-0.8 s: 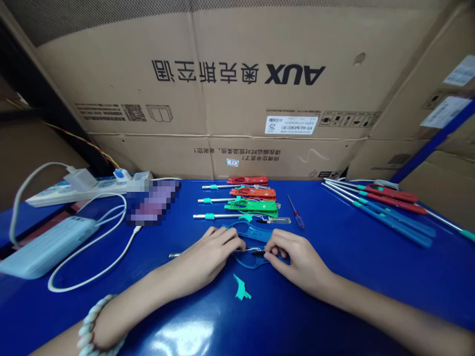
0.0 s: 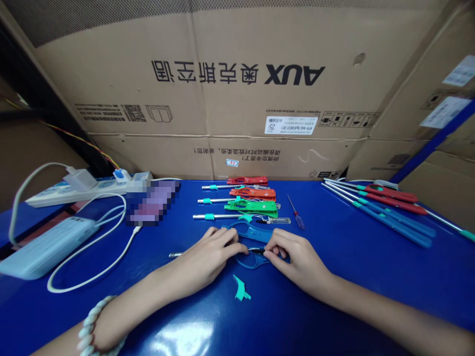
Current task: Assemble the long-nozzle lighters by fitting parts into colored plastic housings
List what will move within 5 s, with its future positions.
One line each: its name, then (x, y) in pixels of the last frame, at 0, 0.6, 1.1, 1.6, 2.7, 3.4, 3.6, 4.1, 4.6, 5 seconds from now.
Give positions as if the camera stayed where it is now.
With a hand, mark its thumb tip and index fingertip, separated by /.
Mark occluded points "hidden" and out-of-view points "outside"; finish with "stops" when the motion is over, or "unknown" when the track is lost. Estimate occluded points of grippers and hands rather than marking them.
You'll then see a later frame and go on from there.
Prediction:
teal plastic trigger: (241, 289) (241, 289) (241, 289) (241, 289) (241, 289) (249, 253) (250, 252) stops
left hand: (229, 252)/(251, 254) (225, 250)/(249, 253) (225, 251)/(252, 252) (225, 250)/(250, 252) (240, 286)/(250, 284) (244, 248)/(245, 251) (246, 247)/(246, 251) (248, 245)/(249, 248) stops

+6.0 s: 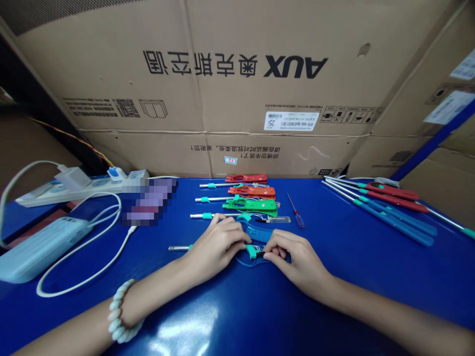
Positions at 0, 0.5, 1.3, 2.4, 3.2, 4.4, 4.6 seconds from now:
left hand: (247, 243)/(252, 245) (245, 240)/(251, 247) (247, 242)/(248, 249) (248, 247)/(252, 249) (248, 247)/(250, 253) (236, 233)/(243, 234) (242, 249)/(245, 254)
right hand: (267, 253)/(267, 259) (266, 251)/(268, 258) (266, 254)/(268, 262) (265, 262)/(254, 248) (277, 225)/(271, 227) (275, 238)/(269, 227) (274, 238)/(270, 226)

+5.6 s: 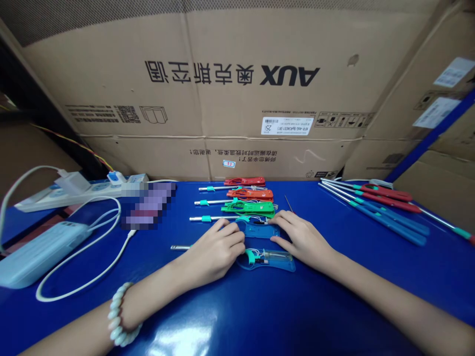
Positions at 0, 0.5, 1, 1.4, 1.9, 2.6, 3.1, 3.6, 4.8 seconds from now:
blue plastic housing cover: (257, 230) (256, 230) (254, 230) (255, 231) (260, 235) (267, 251) (266, 256) (264, 257) (263, 260)
left hand: (243, 248)/(240, 256) (235, 226)/(244, 214) (239, 228)/(237, 233) (238, 231)/(236, 237) (240, 236)/(239, 242) (232, 248)/(234, 246) (228, 250)/(228, 251) (225, 252)/(227, 254) (237, 265)/(232, 260)
right hand: (273, 236)/(268, 226) (274, 234)/(266, 225) (275, 231)/(266, 227) (275, 233)/(267, 229) (277, 243)/(275, 235) (288, 265)/(281, 252) (282, 270)/(277, 253) (280, 273)/(275, 255) (272, 274)/(277, 257)

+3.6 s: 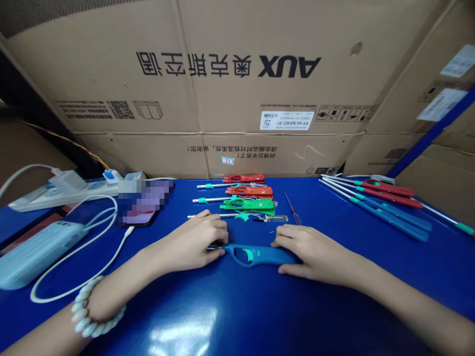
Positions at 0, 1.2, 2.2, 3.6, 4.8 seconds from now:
blue long-nozzle lighter body: (242, 254) (244, 259) (241, 241) (262, 241) (255, 250)
blue plastic housing cover: (263, 255) (262, 259) (258, 241) (267, 241) (259, 250)
left hand: (223, 250)/(225, 252) (235, 264)/(231, 258) (233, 242)/(230, 243) (214, 245)/(207, 246) (245, 246)/(237, 258)
right hand: (279, 271)/(274, 253) (272, 272)/(276, 255) (271, 249)/(270, 247) (272, 251)/(274, 251) (261, 255)/(266, 250)

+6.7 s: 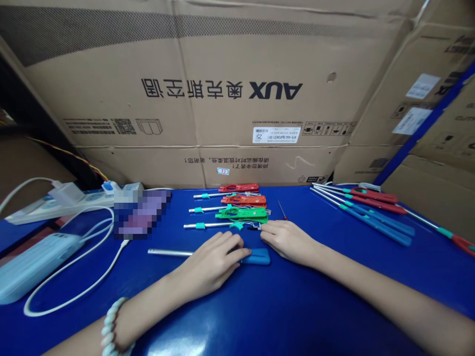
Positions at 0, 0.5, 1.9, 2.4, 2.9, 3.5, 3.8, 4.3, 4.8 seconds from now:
right hand: (263, 237)/(266, 243) (258, 246)/(260, 252) (259, 248)/(261, 254) (258, 250)/(264, 256) (257, 249)/(263, 254) (257, 252)/(258, 253) (252, 251)/(260, 252) (264, 245)/(264, 252) (259, 251)/(262, 253)

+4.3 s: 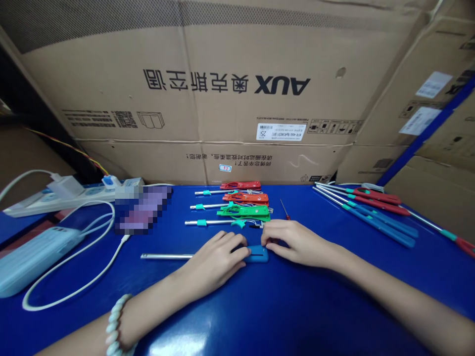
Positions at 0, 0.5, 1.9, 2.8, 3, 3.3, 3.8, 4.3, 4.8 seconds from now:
small red-handled screwdriver: (286, 212) (286, 212) (318, 204) (276, 212) (275, 214) (276, 213) (272, 215) (265, 217) (268, 217)
right hand: (267, 244)/(266, 250) (262, 250)/(264, 252) (316, 209)/(307, 207) (274, 209)/(270, 212) (272, 210)/(270, 215) (272, 209)/(270, 213) (268, 215)/(260, 203) (260, 218)/(249, 211) (264, 217)/(253, 203)

